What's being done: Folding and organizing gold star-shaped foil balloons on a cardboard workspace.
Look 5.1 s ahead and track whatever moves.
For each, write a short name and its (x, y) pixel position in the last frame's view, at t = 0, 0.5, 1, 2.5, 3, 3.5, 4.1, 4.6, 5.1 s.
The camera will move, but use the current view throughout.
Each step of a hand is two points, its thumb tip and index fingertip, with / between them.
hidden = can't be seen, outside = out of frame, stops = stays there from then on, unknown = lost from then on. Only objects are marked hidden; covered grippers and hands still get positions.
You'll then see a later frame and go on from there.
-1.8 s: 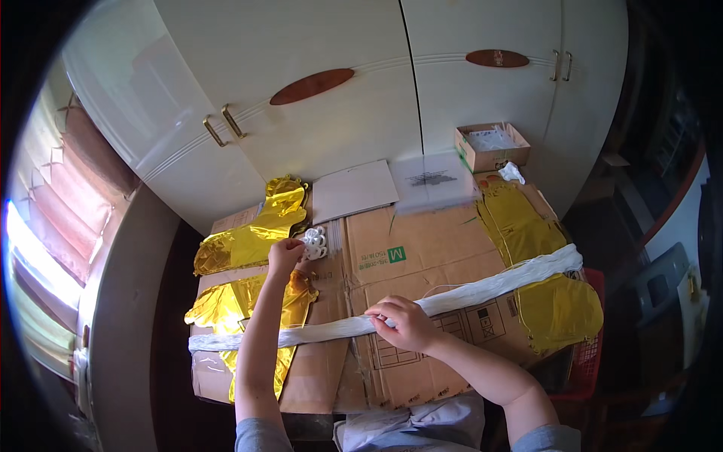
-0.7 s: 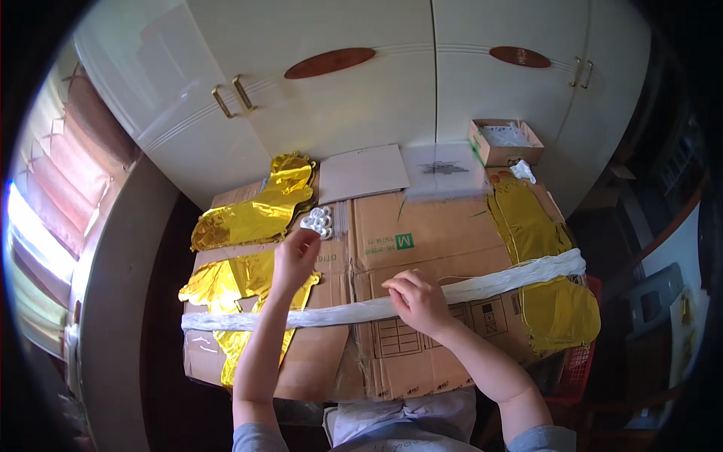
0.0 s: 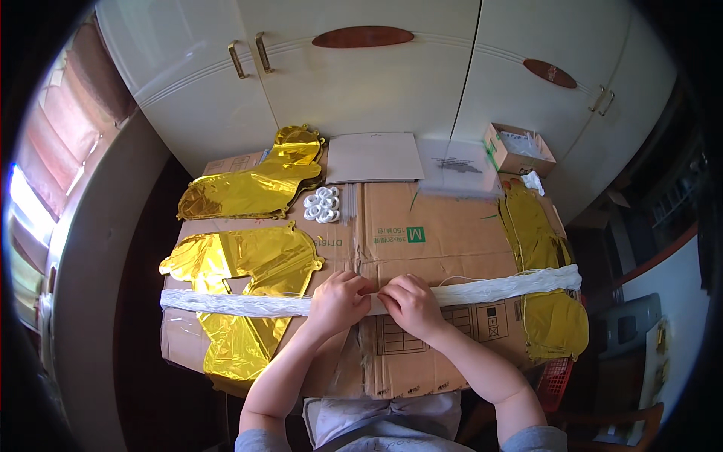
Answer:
small white ribbon coil: (375, 294) (379, 292) (395, 284) (382, 309) (381, 320) (375, 306) (386, 318) (381, 302) (387, 309)
left hand: (366, 297)/(369, 289) (371, 298)/(370, 292) (376, 296)/(372, 290) (371, 311)/(379, 306) (367, 323)/(372, 326) (362, 302)/(372, 316) (378, 315)/(383, 319) (371, 312)/(383, 309) (374, 303)/(384, 302)
right hand: (381, 297)/(386, 294) (384, 298)/(387, 293) (413, 281)/(415, 280) (396, 310)/(398, 308) (396, 315)/(401, 316) (392, 313)/(397, 313) (395, 322)/(399, 320) (389, 313)/(393, 313) (395, 319)/(399, 317)

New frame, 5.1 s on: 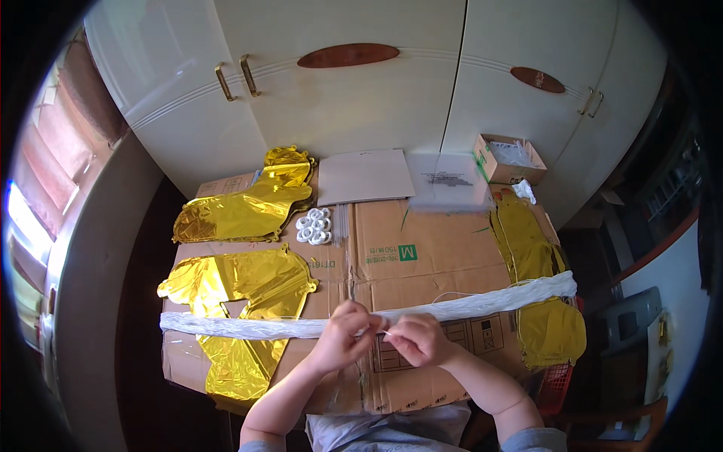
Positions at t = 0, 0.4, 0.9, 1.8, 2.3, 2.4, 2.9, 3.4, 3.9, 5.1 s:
small white ribbon coil: (381, 329) (377, 334) (379, 330) (374, 318) (378, 318) (381, 315) (385, 317) (384, 327) (376, 336) (304, 217)
left hand: (367, 323)/(378, 322) (367, 333)/(380, 328) (370, 338)/(386, 326) (367, 328)/(382, 321) (368, 332)/(383, 320) (371, 330)/(386, 310) (379, 334)/(384, 321) (384, 337)/(385, 334) (380, 342)/(373, 328) (300, 224)/(299, 220)
right hand: (388, 338)/(392, 337) (392, 335)/(394, 331) (390, 320)/(391, 321) (383, 333)/(384, 330) (389, 322)/(389, 319) (390, 320)/(390, 317) (384, 324)/(395, 323) (384, 329)/(386, 323) (380, 335)/(385, 331) (377, 319)/(383, 306)

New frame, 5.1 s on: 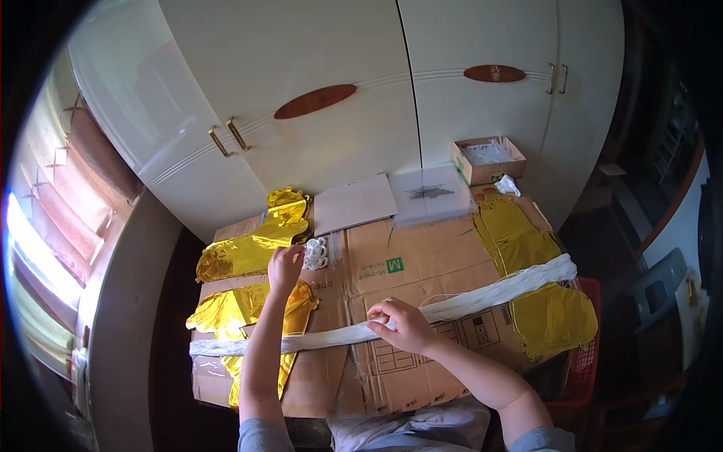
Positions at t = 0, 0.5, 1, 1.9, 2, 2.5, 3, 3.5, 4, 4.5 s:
small white ribbon coil: (306, 247) (307, 249) (309, 248) (310, 251) (310, 252) (330, 280) (372, 298) (386, 304) (384, 311) (373, 311)
left hand: (303, 254)/(302, 250) (305, 255)/(305, 253) (302, 254)/(304, 251) (314, 259)/(309, 250) (312, 257)/(308, 252) (321, 276)/(323, 276) (367, 300)/(368, 297) (369, 306)/(372, 297) (374, 307)/(377, 306) (373, 311)/(369, 305)
right hand: (369, 326)/(374, 314) (371, 326)/(374, 315) (373, 324)/(375, 314) (376, 322)/(377, 314) (376, 321)/(376, 314) (376, 316)/(374, 305) (386, 302)/(378, 296) (385, 304)/(380, 298) (381, 309)/(377, 303) (377, 314)/(375, 301)

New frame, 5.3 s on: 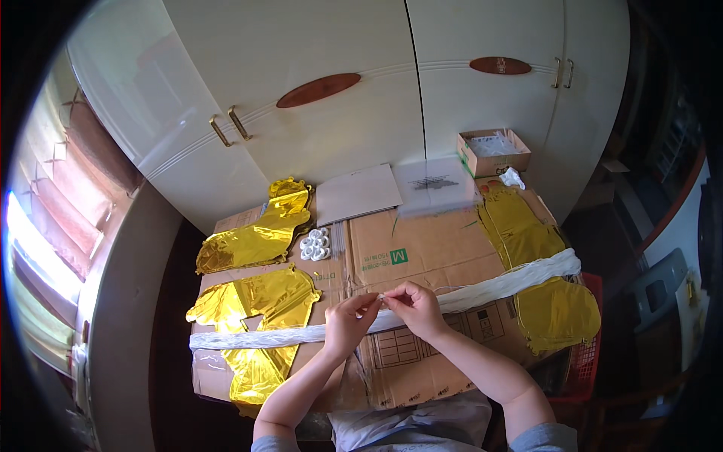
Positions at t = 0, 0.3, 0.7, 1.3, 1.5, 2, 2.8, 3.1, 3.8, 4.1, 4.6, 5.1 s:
small white ribbon coil: (378, 299) (377, 302) (305, 243) stops
small white ribbon coil: hidden hidden hidden hidden hidden hidden (376, 315) (376, 320) (365, 325) (350, 313) (358, 309) (356, 315)
left hand: (375, 303)/(373, 296) (371, 301)/(369, 294) (300, 243)/(298, 242) (301, 239)/(299, 238) (297, 249)/(298, 242) (361, 312)/(362, 307) (373, 321)/(370, 317) (372, 323)/(369, 317) (368, 333)/(373, 332) (292, 296)/(295, 295) (319, 309)/(319, 316) (327, 315)/(326, 322)
right hand: (385, 300)/(385, 297) (383, 304)/(383, 300) (385, 302)/(382, 298) (388, 299)/(385, 295) (387, 300)/(385, 295) (379, 319)/(382, 316) (382, 316)/(384, 313) (379, 316)/(382, 313) (374, 342)/(365, 334) (387, 316)/(390, 321) (410, 297)/(416, 309) (392, 307)/(393, 308)

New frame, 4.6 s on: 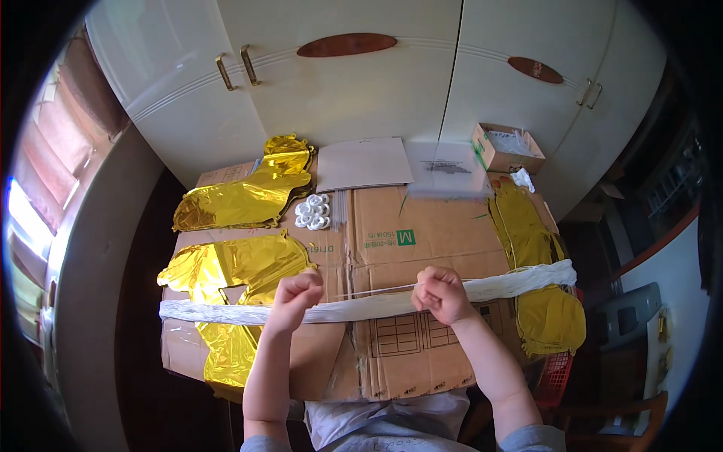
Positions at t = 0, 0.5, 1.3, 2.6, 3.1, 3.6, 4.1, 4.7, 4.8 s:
small white ribbon coil: (364, 292) (360, 298) (366, 304) (360, 290) (378, 316) (372, 293) (379, 315) (376, 296) (379, 302)
left hand: (319, 288)/(317, 296) (328, 295)/(325, 303) (352, 298)/(356, 292) (359, 309)/(368, 301) (365, 316)/(377, 310) (364, 308)/(376, 299) (365, 315)/(376, 311) (368, 313)/(381, 297) (370, 314)/(380, 303)
right hand: (422, 285)/(427, 298) (400, 293)/(400, 295) (385, 316)/(387, 316) (380, 315)/(381, 312) (389, 306)/(389, 307) (380, 315)/(382, 312) (389, 307)/(389, 308) (381, 314)/(381, 312) (385, 310)/(387, 309)

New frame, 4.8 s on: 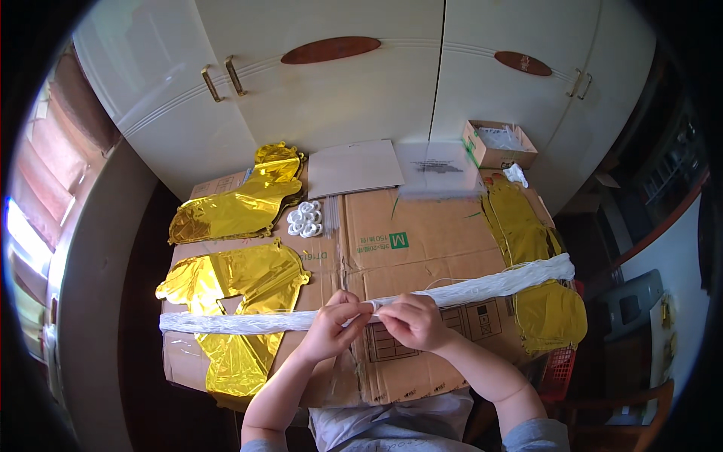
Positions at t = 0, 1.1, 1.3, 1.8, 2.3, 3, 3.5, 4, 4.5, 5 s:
small white ribbon coil: (374, 307) (372, 309) (372, 303) (374, 308) (370, 317) (365, 304) (303, 207) stops
left hand: (365, 319)/(375, 309) (365, 319)/(378, 312) (363, 319)/(377, 303) (363, 316)/(376, 307) (370, 325)/(365, 311) (363, 309)/(360, 304) (295, 204)/(298, 200) (298, 217)/(304, 213) (300, 212)/(301, 209) (298, 231)/(297, 207)
right hand: (380, 315)/(381, 314) (379, 306)/(382, 304) (379, 306)/(377, 301) (383, 310)/(377, 301) (377, 316)/(376, 312) (377, 303)/(378, 299) (375, 300)/(376, 287) (376, 301)/(375, 288) (377, 300)/(376, 287) (383, 294)/(380, 288)

